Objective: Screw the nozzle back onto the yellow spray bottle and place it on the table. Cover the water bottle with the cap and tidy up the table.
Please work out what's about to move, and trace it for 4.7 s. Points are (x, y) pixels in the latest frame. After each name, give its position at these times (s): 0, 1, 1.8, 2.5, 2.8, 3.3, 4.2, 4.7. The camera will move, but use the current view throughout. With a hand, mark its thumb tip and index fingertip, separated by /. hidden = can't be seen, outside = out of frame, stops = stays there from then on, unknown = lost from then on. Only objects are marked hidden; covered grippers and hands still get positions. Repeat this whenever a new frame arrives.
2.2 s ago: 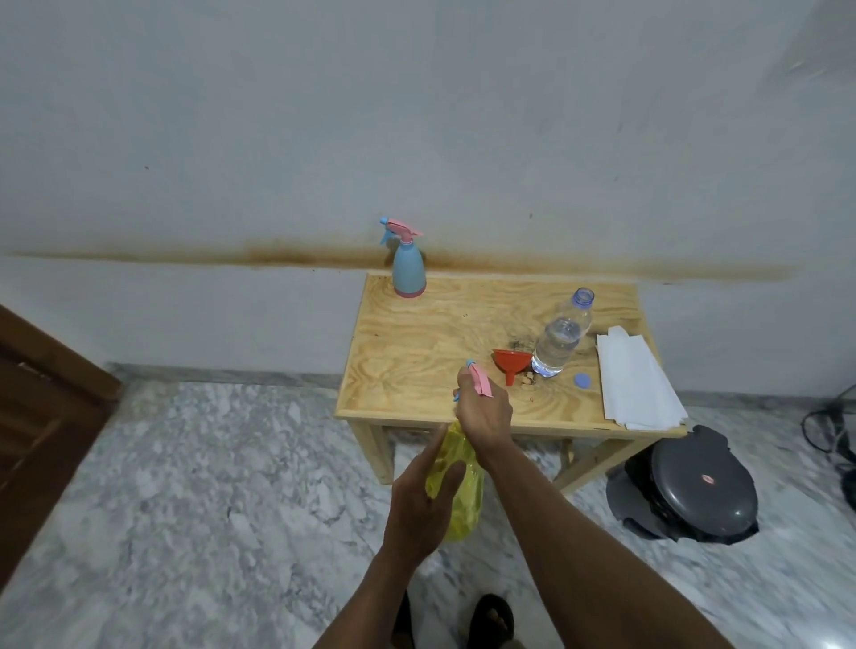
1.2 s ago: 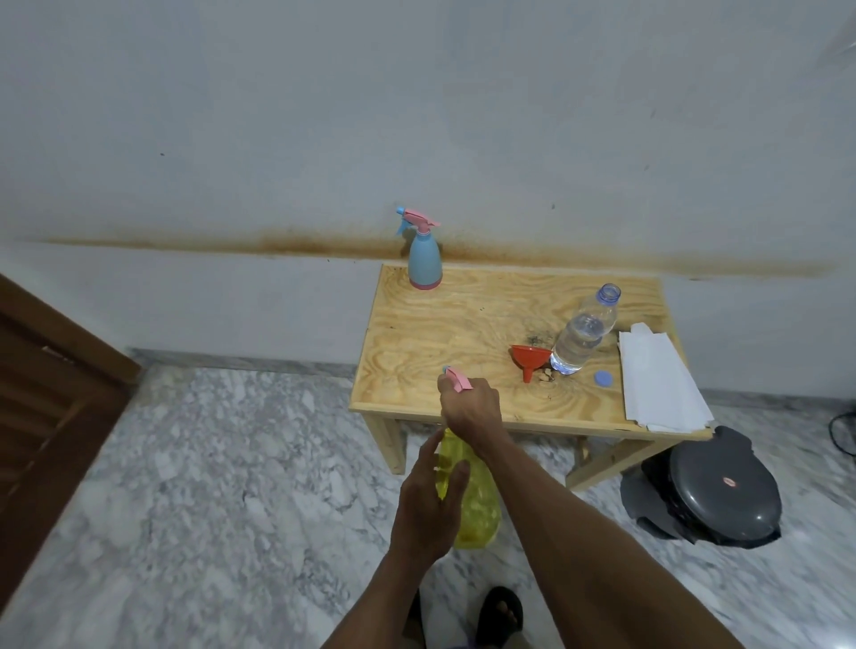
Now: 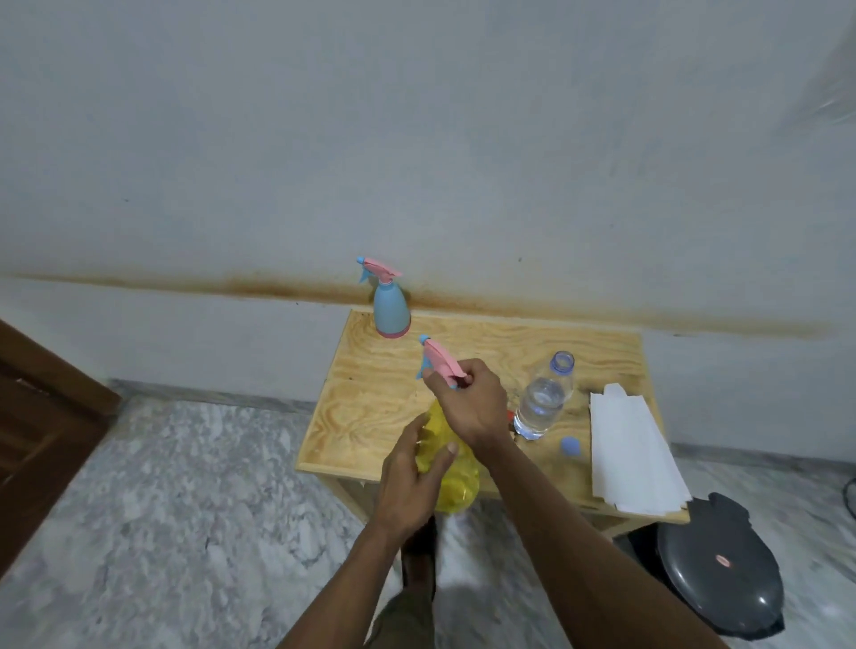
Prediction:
yellow spray bottle with pink nozzle: (445, 444) (448, 293) (453, 305) (462, 304) stops
blue bottle cap: (570, 446) (570, 446) (570, 446) (570, 446) (569, 443) (576, 416) (557, 360) (558, 361)
left hand: (454, 444)/(430, 413) (460, 306)/(449, 304) (468, 307)/(447, 312) (538, 385)/(524, 344) (573, 381)/(557, 354) (565, 387)/(544, 360) (565, 388)/(542, 359) (560, 391)/(539, 364)
right hand: (431, 369)/(445, 374) (451, 283)/(458, 272) (473, 289)/(480, 267) (597, 361)/(594, 355) (570, 438)/(576, 436) (576, 411)/(580, 411) (559, 368)/(556, 342) (553, 367)/(559, 350)

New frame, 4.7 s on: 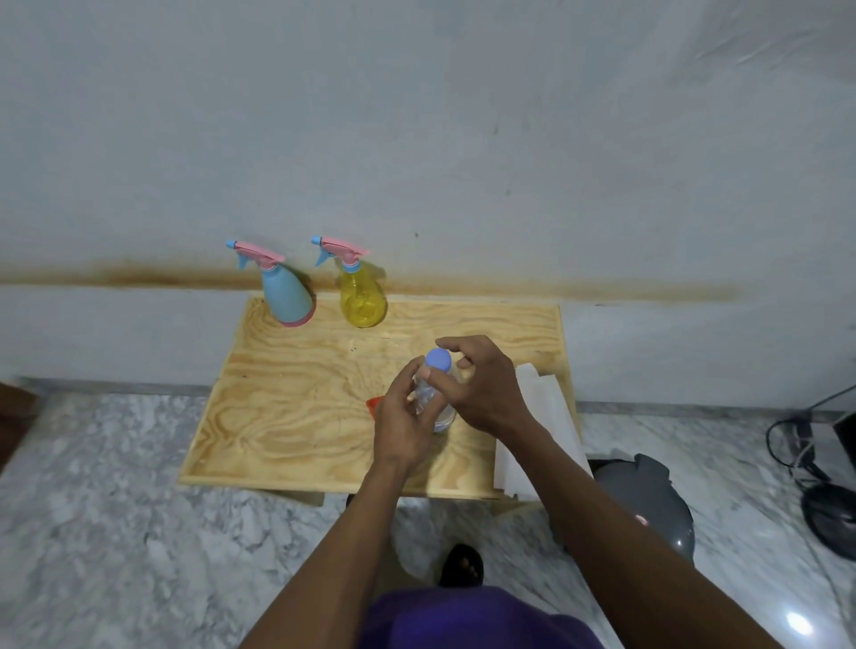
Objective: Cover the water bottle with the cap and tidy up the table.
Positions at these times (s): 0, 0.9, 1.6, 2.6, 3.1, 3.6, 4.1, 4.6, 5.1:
clear plastic water bottle: (435, 396) (437, 394) (438, 395) (438, 397) (443, 391) (496, 352) (528, 297) (524, 287) (525, 288)
blue bottle cap: (439, 359) (442, 359) (438, 354) (440, 353) (447, 347) (514, 299) (547, 245) stops
red plastic funnel: (374, 405) (374, 405) (393, 409) (393, 413) (389, 412) (416, 346) (460, 311) stops
left hand: (442, 392)/(423, 361) (444, 391)/(430, 359) (407, 413)/(379, 390) (406, 428)/(382, 396) (406, 424)/(381, 394) (417, 336)/(405, 319) (465, 313)/(457, 299) (475, 308)/(459, 294) (476, 313)/(457, 296)
right hand: (425, 371)/(435, 349) (429, 370)/(439, 355) (428, 371)/(444, 351) (430, 372)/(447, 352) (437, 361)/(454, 347) (504, 311)/(519, 300) (536, 258)/(551, 244) (529, 245)/(548, 235) (523, 253)/(548, 240)

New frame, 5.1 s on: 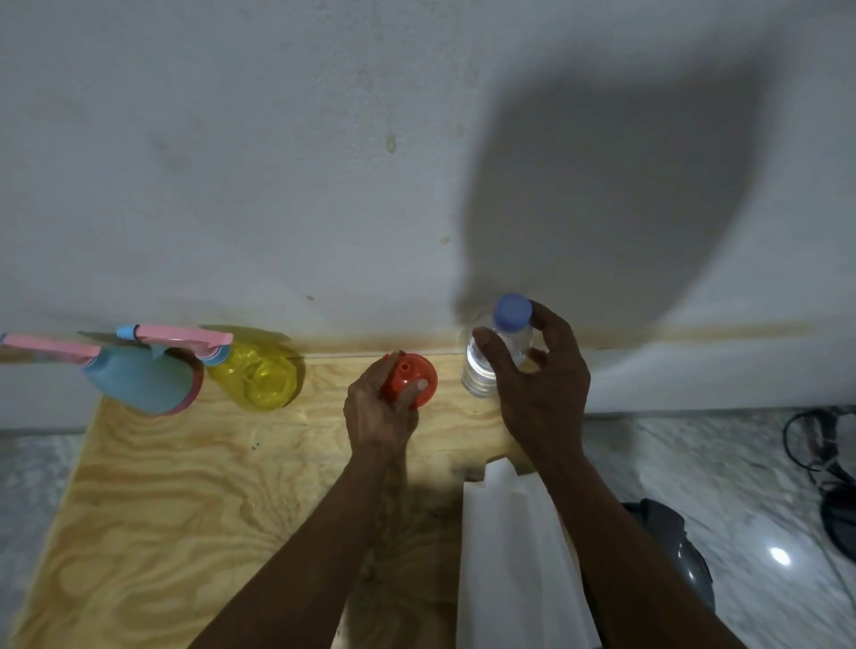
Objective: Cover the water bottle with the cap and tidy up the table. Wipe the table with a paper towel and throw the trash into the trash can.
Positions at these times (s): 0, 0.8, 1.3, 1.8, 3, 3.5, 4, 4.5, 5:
white paper towel: (519, 562) (519, 562) (522, 564) (524, 607) (341, 454) (274, 438) (135, 458) (196, 481) (301, 502)
left hand: (424, 387)/(398, 359) (385, 603)/(378, 560) (443, 611)/(434, 561) (440, 614)/(431, 561) (97, 568)/(105, 528) (100, 565)/(102, 526) (87, 574)/(93, 528) (85, 584)/(90, 532) (82, 584)/(90, 532)
right hand: (480, 333)/(522, 301) (487, 585)/(515, 556) (517, 595)/(529, 574) (565, 589)/(562, 576) (325, 485)/(353, 447) (243, 477)/(283, 439) (116, 511)/(145, 458) (183, 542)/(208, 490) (288, 546)/(305, 501)

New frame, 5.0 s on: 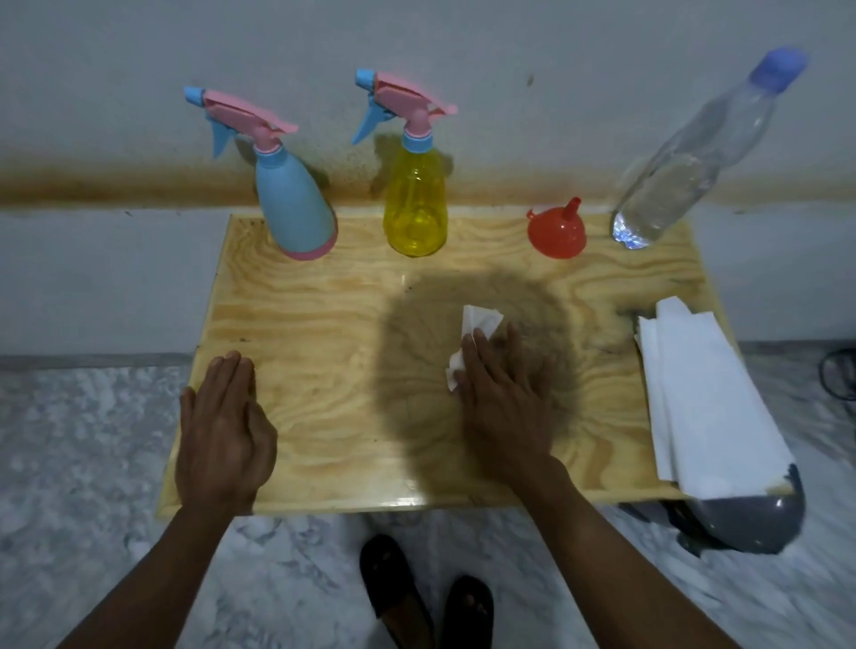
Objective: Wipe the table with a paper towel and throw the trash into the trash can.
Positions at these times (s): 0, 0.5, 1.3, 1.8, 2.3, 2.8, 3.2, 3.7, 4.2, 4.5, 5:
white paper towel: (477, 331) (501, 368) (366, 393) (520, 412) (647, 547) outside outside outside outside outside outside
left hand: (249, 408)/(243, 365) (252, 402)/(247, 366) (251, 427)/(248, 395) (349, 460)/(336, 422) (473, 544)/(455, 493) outside outside outside outside outside outside
right hand: (465, 376)/(471, 339) (478, 411)/(492, 376) (369, 457)/(363, 413) (527, 478)/(516, 434) (659, 573)/(631, 543) outside outside outside outside outside outside

